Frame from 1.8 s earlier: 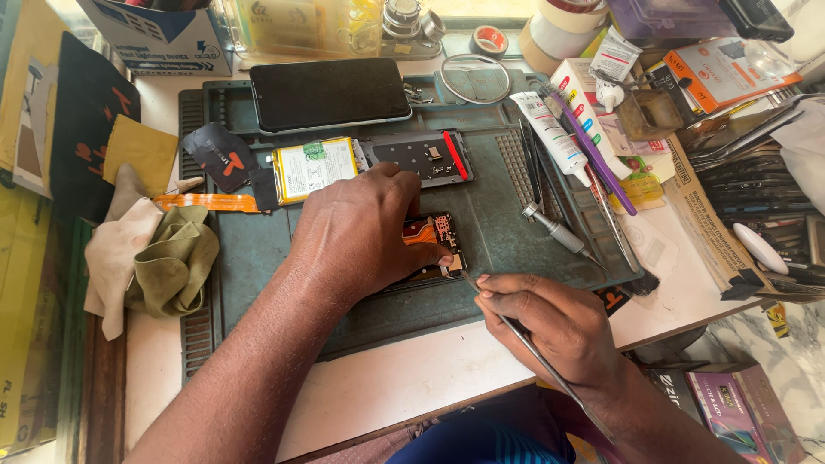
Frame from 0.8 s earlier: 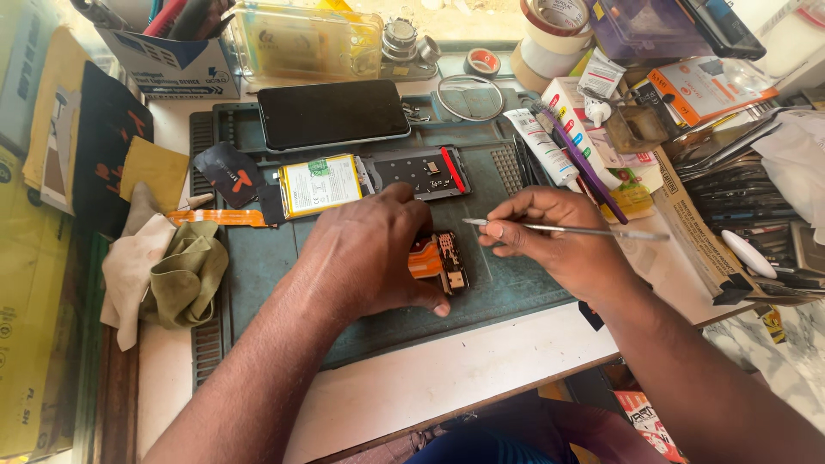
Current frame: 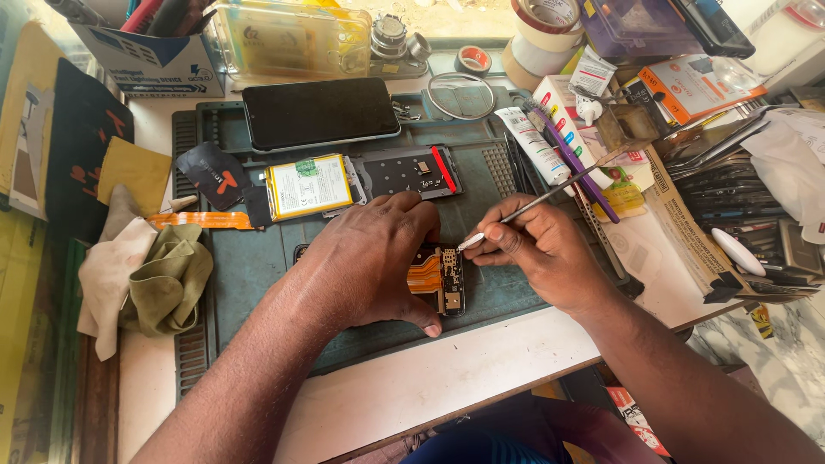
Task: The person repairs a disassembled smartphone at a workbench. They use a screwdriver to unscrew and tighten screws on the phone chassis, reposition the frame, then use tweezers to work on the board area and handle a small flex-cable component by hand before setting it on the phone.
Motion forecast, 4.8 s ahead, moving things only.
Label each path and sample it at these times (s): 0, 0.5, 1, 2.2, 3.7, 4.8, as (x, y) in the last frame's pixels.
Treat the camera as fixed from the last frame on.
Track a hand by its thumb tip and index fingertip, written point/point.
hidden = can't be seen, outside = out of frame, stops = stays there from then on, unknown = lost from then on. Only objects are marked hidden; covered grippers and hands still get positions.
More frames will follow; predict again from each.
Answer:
open phone chassis with orange flex cable: (418, 278) (417, 278) (416, 278) (419, 277) (413, 270) (404, 260)
thin metal pry tool: (547, 196) (522, 182) (524, 178) (573, 149) (477, 148) (483, 167)
left hand: (426, 341)/(429, 244) (431, 337)/(431, 243) (432, 338)/(431, 241) (431, 339)/(432, 243) (429, 327)/(420, 230) (428, 318)/(412, 225)
right hand: (492, 226)/(485, 233) (484, 220)/(480, 222) (487, 215)/(482, 219) (535, 202)/(516, 211) (444, 151)/(458, 155) (455, 175)/(467, 167)

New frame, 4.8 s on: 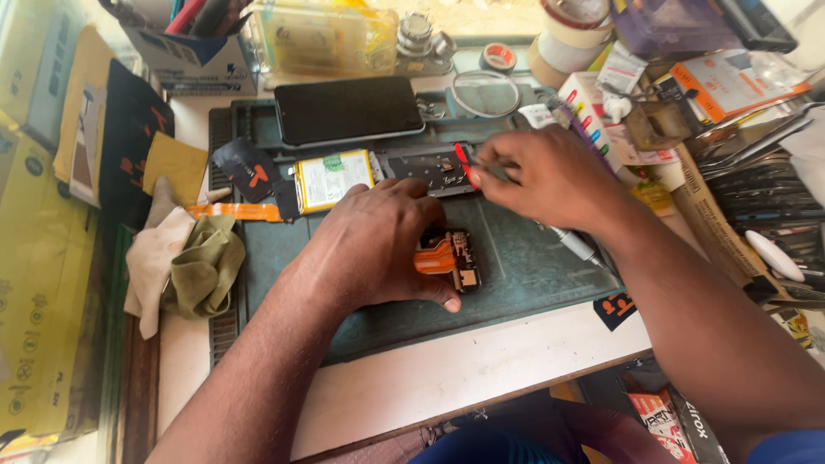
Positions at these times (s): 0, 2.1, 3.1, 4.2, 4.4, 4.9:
thin metal pry tool: (505, 177) (541, 195) stops
small yellow and red sachet: hidden hidden hidden (484, 297) (481, 296) (485, 278)
left hand: (452, 315)/(439, 230) (23, 411)/outside (191, 461)/(210, 444) (520, 297)/(460, 226) (511, 306)/(471, 236) (488, 309)/(464, 244)
right hand: (479, 183)/(490, 176) (513, 118)/(526, 125) (500, 235)/(498, 225) (495, 315)/(477, 277) (491, 318)/(479, 282) (487, 293)/(473, 267)

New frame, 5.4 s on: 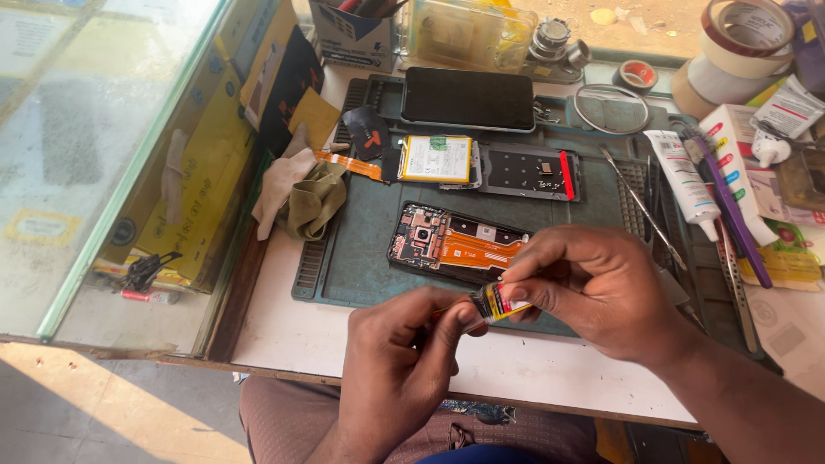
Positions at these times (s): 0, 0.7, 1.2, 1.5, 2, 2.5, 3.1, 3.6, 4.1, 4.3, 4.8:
small yellow and red sachet: (505, 300) (546, 236) (537, 233) (510, 235) (568, 195) (547, 227) (544, 244) (540, 228) (536, 217) (534, 217) (532, 205)
small dark and yellow sachet: (472, 305) (91, 355) hidden hidden hidden hidden hidden hidden hidden hidden hidden
left hand: (460, 306)/(468, 311) (73, 347)/(77, 352) outside (261, 355)/(229, 321) (555, 181)/(549, 180) (531, 209)/(527, 210) (536, 224)/(534, 228) (531, 205)/(524, 213) (532, 189)/(526, 197) (533, 184)/(529, 193) (525, 168)/(526, 181)
right hand: (526, 287)/(521, 278) (565, 229)/(567, 220) (555, 229)/(552, 216) (530, 240)/(519, 213) (591, 189)/(581, 180) (571, 207)/(562, 200) (557, 229)/(562, 222) (559, 221)/(557, 207) (558, 216)/(559, 205) (554, 220)/(564, 215) (568, 216)/(572, 211)

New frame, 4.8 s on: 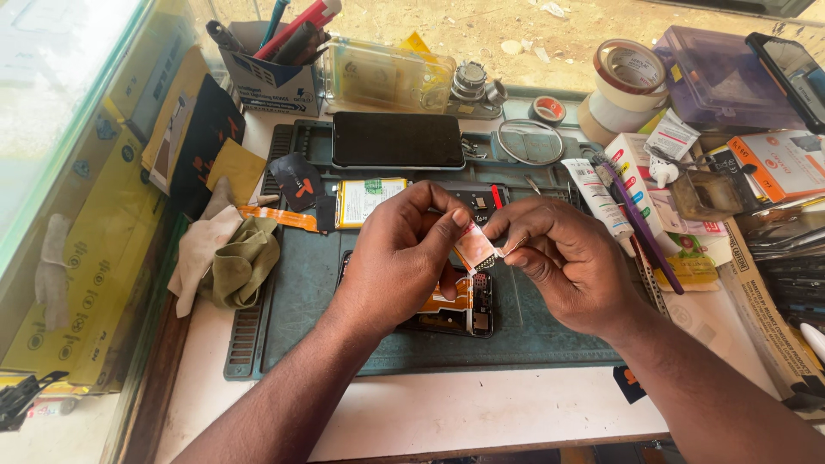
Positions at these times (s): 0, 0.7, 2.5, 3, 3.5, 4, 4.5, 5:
small yellow and red sachet: (474, 246) (473, 228) (580, 211) (602, 326) outside hidden hidden hidden
left hand: (463, 211)/(466, 223) (462, 206)/(463, 211) (522, 225)/(540, 210) unknown
right hand: (510, 255)/(513, 248) (503, 247)/(496, 240) (616, 229)/(627, 204) unknown

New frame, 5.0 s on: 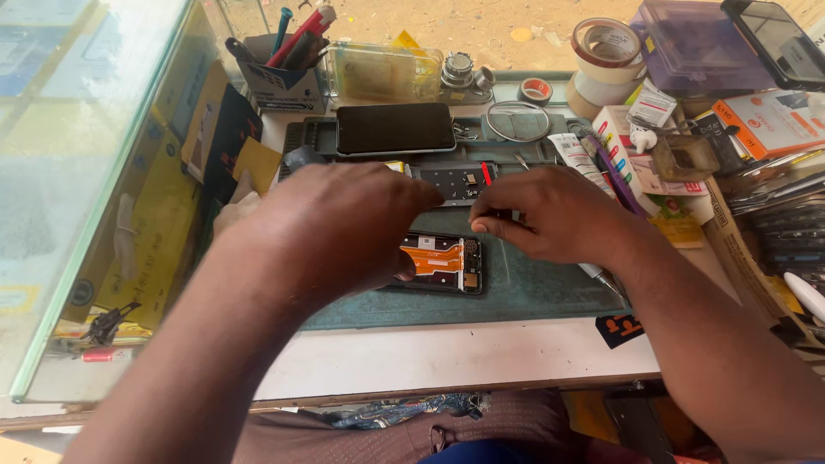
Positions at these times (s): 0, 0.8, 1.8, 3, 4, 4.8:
open phone chassis with orange flex cable: (428, 262) (410, 243) (417, 254) (415, 256) (424, 276) (424, 289)
silver tweezers: hidden hidden (625, 241) (649, 234) (596, 273) (557, 354)
thin red tool: hidden hidden (607, 202) (622, 198) (614, 226) (614, 226)
left hand: (401, 261)/(422, 196) (409, 280)/(423, 220) (411, 300)/(433, 232) (415, 302)/(433, 230) (418, 316)/(439, 252) (423, 339)/(452, 263)
right hand: (480, 232)/(484, 223) (472, 304)/(453, 221) (594, 163)/(594, 154) (656, 234)/(647, 207) (584, 280)/(591, 259) (524, 344)/(517, 317)

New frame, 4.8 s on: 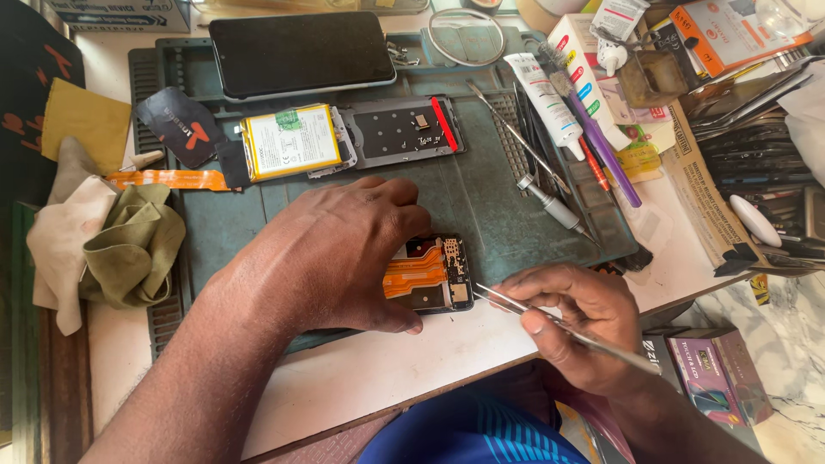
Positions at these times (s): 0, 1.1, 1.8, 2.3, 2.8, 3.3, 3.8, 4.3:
silver tweezers: (567, 330) (564, 334) (536, 367) (562, 335) (560, 310) (526, 379) (516, 382) (548, 350)
right hand: (522, 319)/(510, 289) (501, 328)/(490, 312) (492, 341)/(491, 316) (505, 325)/(492, 307) (499, 319)/(484, 309) (483, 332)/(481, 316) (474, 335)/(473, 320) (500, 323)/(496, 296)

